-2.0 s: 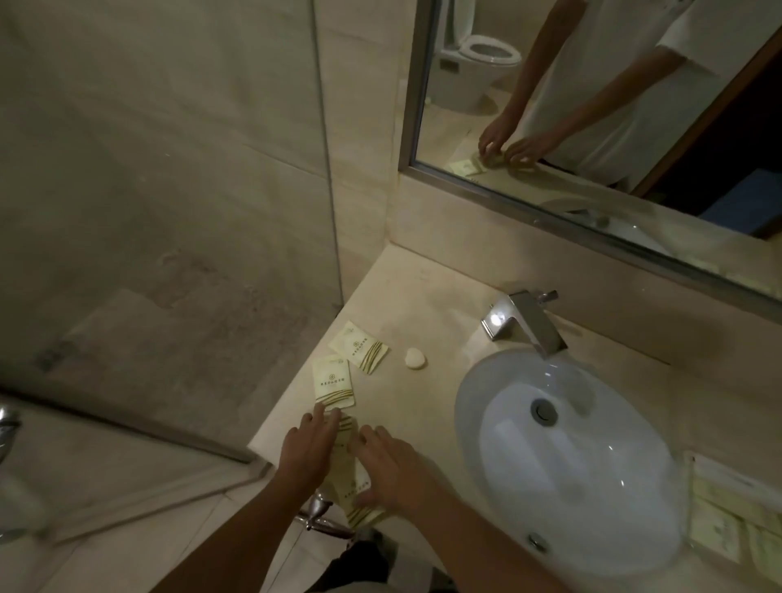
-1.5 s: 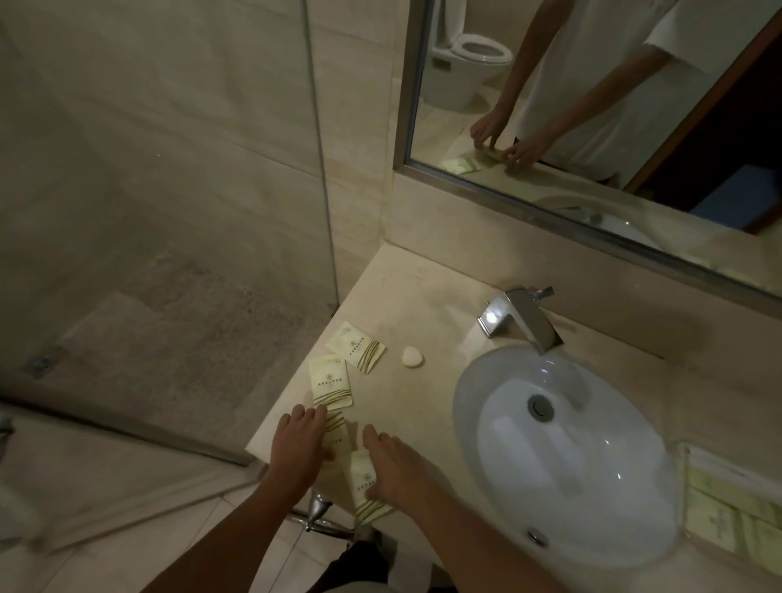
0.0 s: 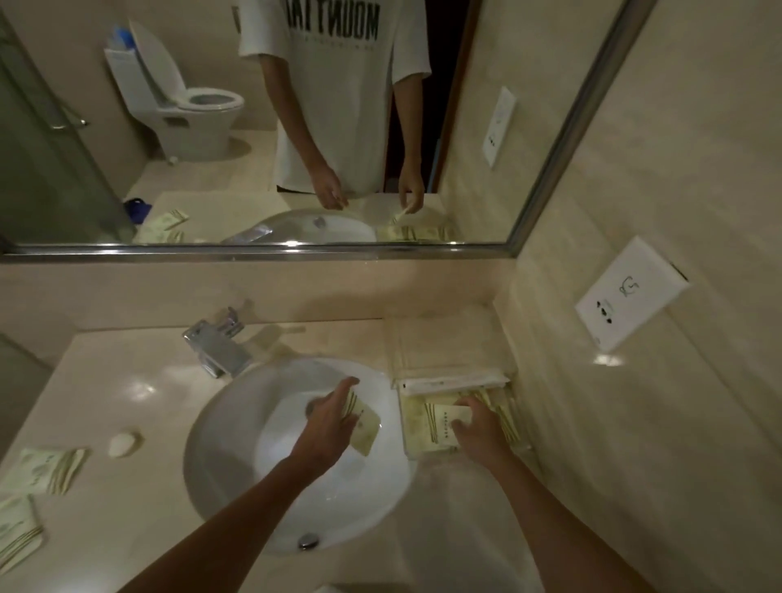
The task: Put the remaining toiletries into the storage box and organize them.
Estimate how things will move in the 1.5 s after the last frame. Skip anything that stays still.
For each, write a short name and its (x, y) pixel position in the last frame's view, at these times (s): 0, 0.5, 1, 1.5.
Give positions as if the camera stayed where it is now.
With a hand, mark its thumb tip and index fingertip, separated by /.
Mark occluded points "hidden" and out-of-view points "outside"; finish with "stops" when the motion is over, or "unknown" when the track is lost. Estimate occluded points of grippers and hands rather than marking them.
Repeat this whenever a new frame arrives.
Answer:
pale yellow striped sachet: (362, 424) (389, 405) (416, 409) (443, 425)
pale yellow striped sachet: (448, 423) (430, 430) (444, 425) (479, 423)
left hand: (355, 416)/(361, 383) (377, 404)/(378, 386) (400, 401)/(400, 389) (428, 426)/(427, 406)
right hand: (458, 422)/(454, 408) (436, 428)/(436, 409) (437, 426)/(439, 403) (487, 414)/(483, 403)

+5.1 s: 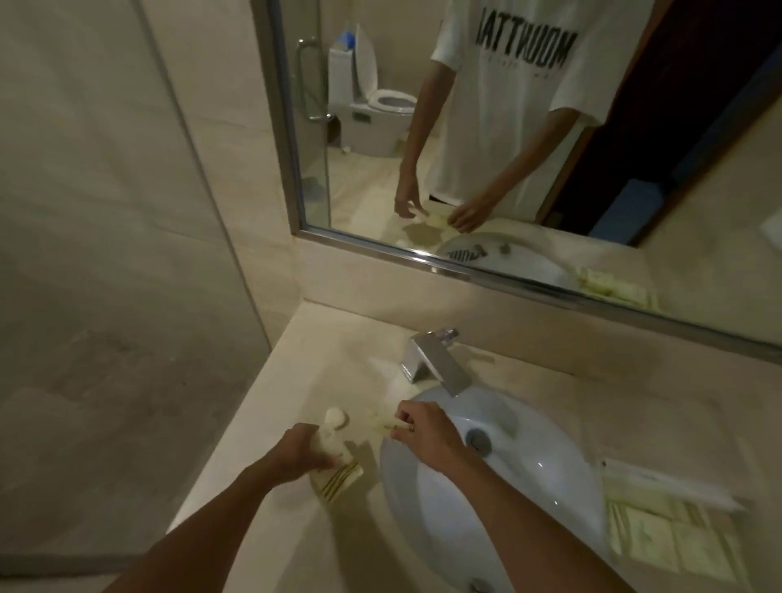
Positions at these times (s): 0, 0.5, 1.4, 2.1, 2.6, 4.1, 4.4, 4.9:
pale yellow striped sachet: (334, 465) (542, 494) (656, 497) (688, 510) (716, 552) hidden (647, 537) (647, 537)
pale yellow striped sachet: (389, 422) (602, 497) (712, 521) (706, 558) stops
left hand: (339, 470)/(326, 457) (530, 467)/(522, 488) (618, 488)/(623, 474) (652, 496)/(671, 490) (684, 525)/(678, 507) (473, 454)/(481, 457) (382, 473)/(379, 447) (314, 450)/(308, 429)
right hand: (392, 433)/(406, 432) (605, 505)/(623, 512) (744, 543)/(720, 518) (734, 568)/(713, 535) outside/(768, 500) (569, 449)/(564, 449) (461, 438)/(454, 436) (342, 425)/(328, 402)

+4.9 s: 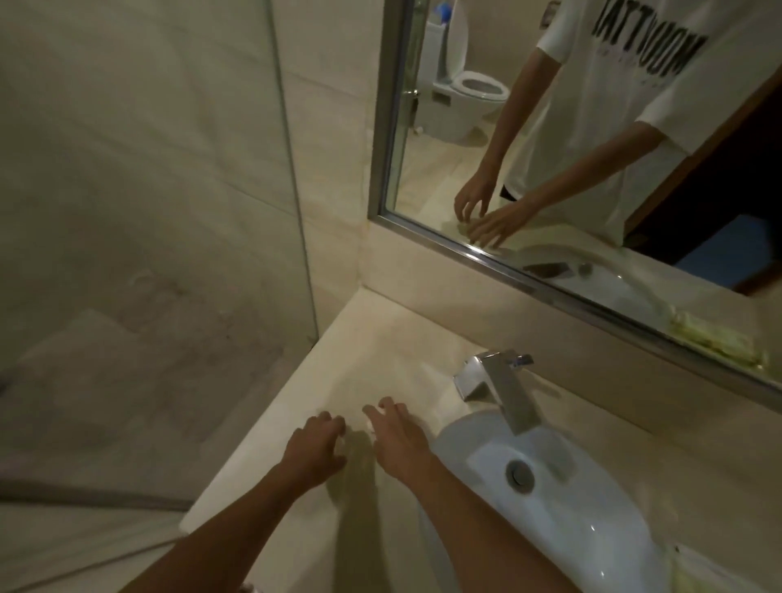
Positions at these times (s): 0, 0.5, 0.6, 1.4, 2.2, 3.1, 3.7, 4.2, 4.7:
small round white soap: hidden hidden hidden (677, 570) outside outside stops
left hand: (346, 453)/(343, 428) (356, 444)/(354, 433) (374, 447)/(372, 436) (620, 576)/(616, 559) outside/(693, 588) outside outside outside outside
right hand: (380, 433)/(369, 405) (395, 441)/(385, 420) (413, 450)/(400, 423) outside/(679, 563) outside outside outside outside outside

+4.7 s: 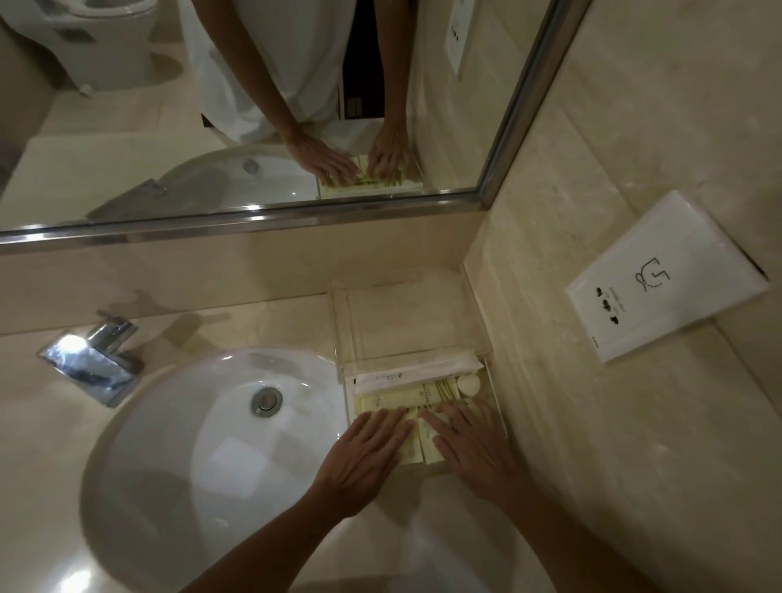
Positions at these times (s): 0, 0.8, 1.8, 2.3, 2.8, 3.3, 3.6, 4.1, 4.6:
pale yellow striped sachet: (440, 437) (440, 437) (440, 437) (440, 437) (446, 422) stops
left hand: (397, 452)/(405, 417) (404, 420)/(391, 384) (386, 474)/(380, 423) (366, 511)/(386, 457) (369, 491)/(381, 450) (372, 493)/(385, 450) (375, 490)/(385, 449) (373, 489)/(387, 448) (372, 498)/(391, 453)
right hand: (439, 435)/(428, 408) (417, 402)/(417, 379) (445, 450)/(455, 406) (450, 478)/(443, 440) (445, 488)/(438, 432) (443, 469)/(441, 428) (443, 478)/(444, 420) (445, 469)/(449, 424) (445, 472)/(449, 425)

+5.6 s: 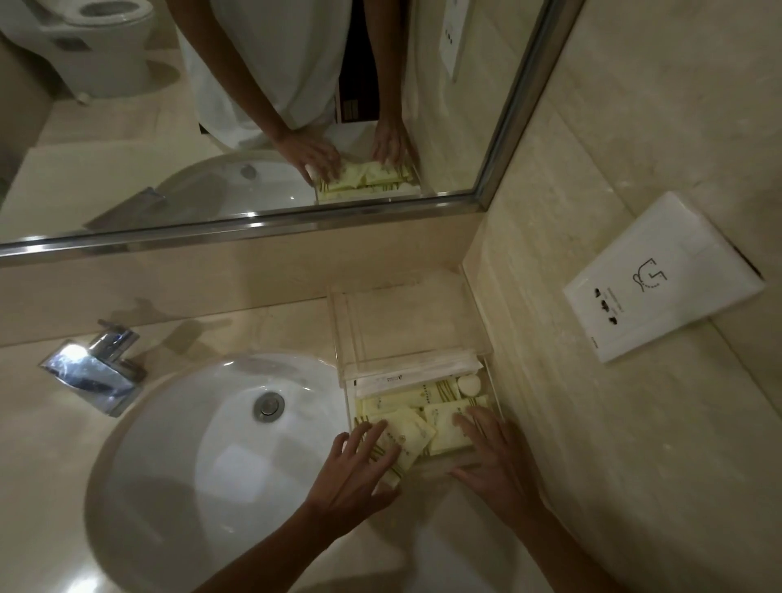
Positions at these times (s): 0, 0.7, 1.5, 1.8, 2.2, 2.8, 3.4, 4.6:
clear plastic storage box tray: (423, 413) (423, 413) (423, 413) (423, 413) (421, 414) (421, 407) (417, 390) (406, 337)
left hand: (399, 497)/(392, 452) (383, 472)/(377, 435) (399, 461)/(392, 431) (378, 436)/(355, 402) (353, 430)/(370, 431) (357, 422)/(373, 418) (380, 478)/(394, 428) (376, 409)/(377, 365)
right hand: (447, 480)/(455, 416) (454, 469)/(481, 401) (447, 469)/(478, 398) (450, 467)/(478, 393) (448, 469)/(476, 394) (451, 458)/(476, 389) (442, 441)/(467, 385) (436, 379)/(449, 342)

